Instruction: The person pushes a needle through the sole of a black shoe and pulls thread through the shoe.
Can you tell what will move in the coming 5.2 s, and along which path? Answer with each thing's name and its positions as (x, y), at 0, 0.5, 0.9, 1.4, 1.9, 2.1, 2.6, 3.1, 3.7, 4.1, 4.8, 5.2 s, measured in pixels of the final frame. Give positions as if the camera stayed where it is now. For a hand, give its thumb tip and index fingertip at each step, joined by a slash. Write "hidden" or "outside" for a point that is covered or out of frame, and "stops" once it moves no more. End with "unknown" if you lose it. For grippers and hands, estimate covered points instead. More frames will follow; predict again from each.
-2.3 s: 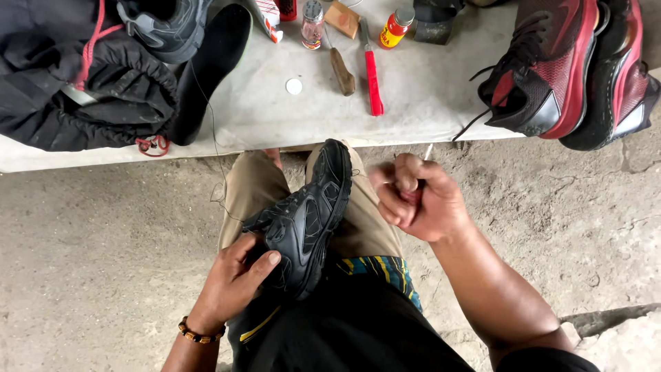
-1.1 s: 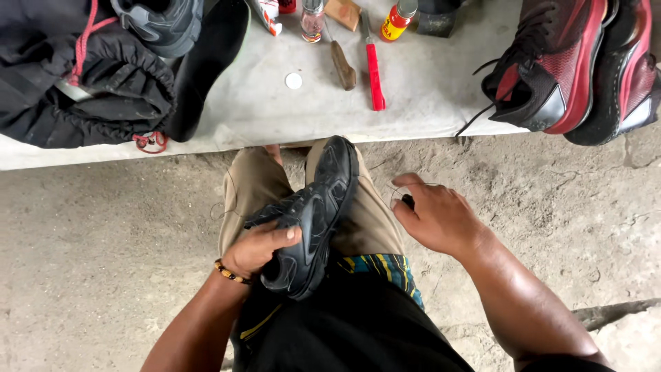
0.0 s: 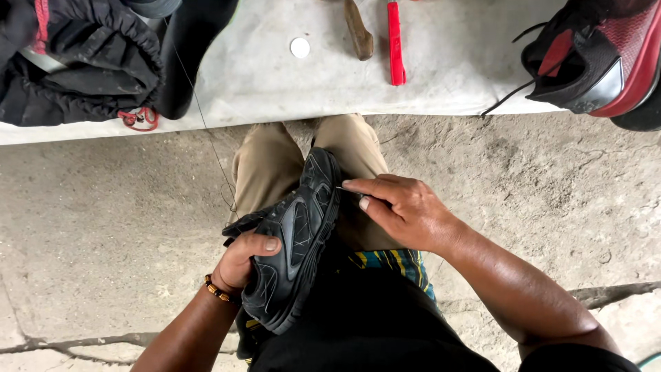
black sneaker: (292, 240) (297, 238) (298, 238) (292, 233) (307, 219) (307, 214) (313, 220) (320, 223) (312, 213) (310, 214) (302, 216) (299, 217)
red-handled stitching awl: (367, 196) (362, 193) (344, 188) (358, 181) (374, 175) (373, 173) (384, 185) (381, 178) (384, 160) (379, 175) (365, 167) (370, 160)
long dark thread: (227, 194) (227, 194) (227, 194) (224, 178) (227, 240) (218, 208) (222, 178) (222, 179) (235, 170) (234, 172) (228, 178) (229, 183)
left hand: (284, 248)/(305, 222) (291, 239)/(313, 232) (296, 235)/(315, 220) (240, 233)/(247, 246) (208, 265)/(213, 255) (215, 311)/(227, 308) (267, 238)/(254, 253) (357, 178)/(350, 195) (321, 161)/(319, 168) (364, 173)/(366, 181) (216, 266)/(233, 272) (201, 293)/(196, 302)
right hand: (363, 197)/(347, 183) (367, 194)/(349, 188) (351, 190)/(350, 184) (357, 189)/(351, 181) (372, 184)/(371, 167) (369, 181)/(384, 176) (375, 193)/(390, 190) (374, 187)/(388, 187) (353, 176)/(396, 162) (378, 162)/(371, 171) (333, 186)/(357, 158) (363, 165)/(360, 149)

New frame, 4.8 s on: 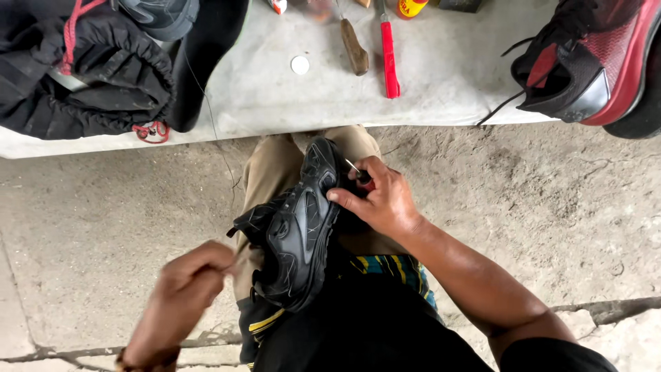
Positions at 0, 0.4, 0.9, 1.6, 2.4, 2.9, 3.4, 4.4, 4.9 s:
red-handled stitching awl: (362, 178) (367, 171) (371, 173) (402, 186) (362, 182) (404, 165) (367, 188) (349, 185) (350, 181)
long dark thread: (233, 189) (234, 193) (236, 191) (235, 190) (232, 188) (227, 177) (237, 187) stops
left hand: (221, 272)/(237, 278) (205, 296)/(200, 303) (272, 264)/(276, 247) (282, 258)/(268, 268) (260, 252)/(250, 272) (284, 244)/(282, 255) (295, 227)/(307, 224) (312, 239)/(318, 232) (271, 241)/(288, 227)
right hand: (332, 196)/(356, 169) (360, 175)/(357, 160) (372, 175)/(362, 164) (389, 175)/(376, 149) (329, 191)/(360, 182) (374, 165)/(386, 148) (365, 191)/(351, 173) (354, 190)/(348, 188) (350, 189)/(348, 182)

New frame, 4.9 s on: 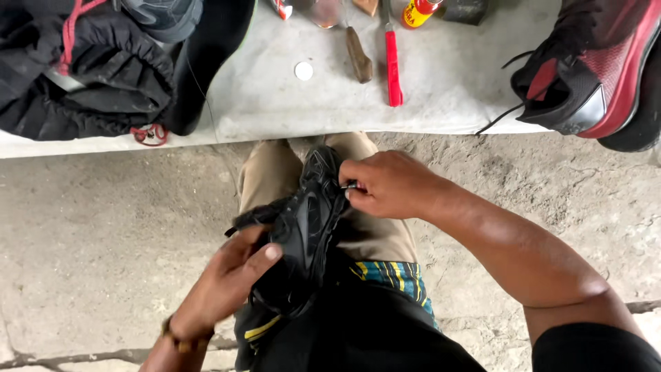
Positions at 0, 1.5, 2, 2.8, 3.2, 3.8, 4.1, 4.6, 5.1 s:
red-handled stitching awl: (353, 186) (348, 182) (369, 181) (363, 181) (364, 178) (391, 191) (444, 188) (369, 184) (360, 187)
long dark thread: (232, 188) (232, 182) (237, 187) (217, 194) (232, 195) (239, 187) stops
left hand: (275, 247)/(290, 231) (282, 237)/(290, 235) (272, 243)/(275, 244) (192, 305)/(190, 320) (191, 302)/(192, 310) (259, 263)/(265, 256) (263, 263)/(255, 273) (266, 261)/(272, 267) (262, 262)/(264, 268)
right hand: (354, 194)/(352, 187) (342, 187)/(358, 186) (336, 201)/(357, 179) (357, 190)/(350, 179) (364, 179)/(350, 171) (368, 192)/(368, 166) (423, 196)/(406, 174) (354, 184)/(355, 181) (327, 202)/(355, 177)

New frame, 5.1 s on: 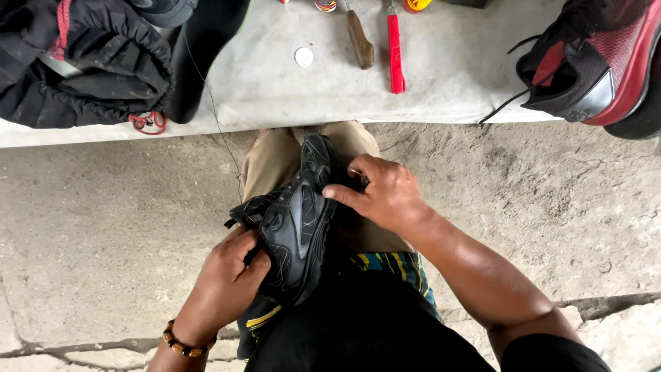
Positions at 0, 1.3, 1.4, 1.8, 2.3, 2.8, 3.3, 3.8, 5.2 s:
red-handled stitching awl: (360, 178) (371, 190) (371, 191) (370, 187) (354, 179) (347, 177) (343, 177) (354, 176) (345, 178)
left hand: (263, 254)/(264, 260) (305, 234)/(302, 221) (306, 234)/(301, 221) (310, 239)/(308, 225) (314, 237)/(313, 223) (314, 236)/(313, 219) (314, 237)/(313, 218) (311, 232)/(310, 218) (171, 268)/(178, 272)
right hand: (327, 193)/(355, 169) (366, 198)/(366, 180) (367, 197)/(367, 180) (363, 190)/(368, 183) (351, 187)/(354, 179) (343, 187)/(346, 177) (339, 186)/(341, 177) (349, 187)/(350, 176) (340, 182)/(353, 179)

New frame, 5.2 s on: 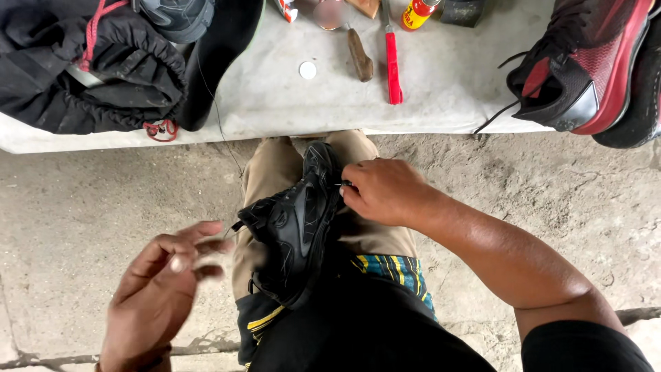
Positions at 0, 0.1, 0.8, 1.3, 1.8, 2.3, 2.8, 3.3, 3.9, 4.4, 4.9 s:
red-handled stitching awl: (347, 185) (348, 185) (350, 182) (371, 176) (395, 184) (363, 176) (386, 192) (427, 191) (384, 185) (360, 189) (370, 201)
long dark thread: (241, 181) (237, 182) (240, 185) (239, 185) (239, 182) (228, 192) (240, 187) (237, 189) (239, 187) (235, 186) (244, 182)
left hand: (183, 264)/(189, 267) (196, 279)/(209, 272) (292, 228)/(301, 228) (294, 227)/(295, 231) (275, 243)/(292, 231) (196, 285)/(206, 285) (222, 262)/(228, 269) (287, 257)/(271, 266) (296, 252)/(295, 245) (253, 259)/(251, 280) (315, 236)/(318, 224)
right hand: (342, 189)/(355, 186) (344, 189)/(360, 190) (344, 190)/(354, 185) (342, 196)/(381, 181) (397, 165)/(379, 180) (366, 179)/(355, 166) (388, 190)/(378, 198) (438, 169)/(447, 116) (357, 187)/(355, 166) (329, 198)/(355, 196) (375, 203)/(358, 186)

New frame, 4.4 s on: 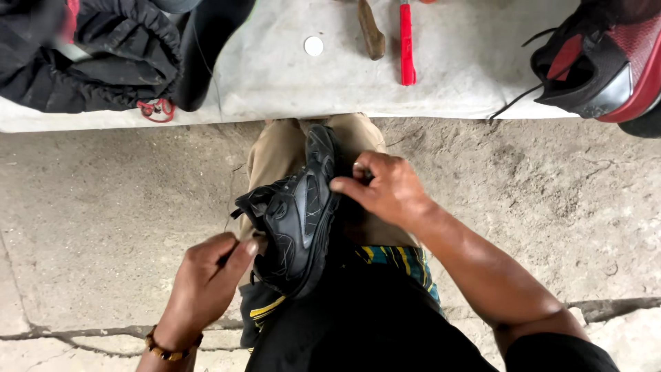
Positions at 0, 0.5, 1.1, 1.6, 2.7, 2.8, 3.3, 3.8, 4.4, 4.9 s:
red-handled stitching awl: (366, 175) (376, 188) (374, 189) (366, 183) (351, 170) (352, 172) (354, 179) (347, 180) (373, 168) (408, 177)
long dark thread: (233, 170) (243, 166) (243, 166) (243, 166) (243, 166) (243, 166) (232, 187) (240, 167) stops
left hand: (253, 247)/(251, 268) (318, 224)/(321, 211) (312, 230)/(307, 215) (316, 227)/(319, 211) (306, 217)/(308, 208) (274, 221)/(267, 226) (226, 269)/(226, 262) (299, 234)/(300, 226) (297, 225)/(304, 223) (308, 213)/(310, 214)
right hand: (332, 184)/(359, 182) (382, 191)/(364, 172) (371, 193)/(364, 178) (365, 187)/(373, 185) (342, 180)/(346, 168) (344, 182)/(344, 166) (345, 187)/(360, 177) (341, 190)/(362, 184) (343, 187)/(385, 172) (411, 153)/(394, 174)

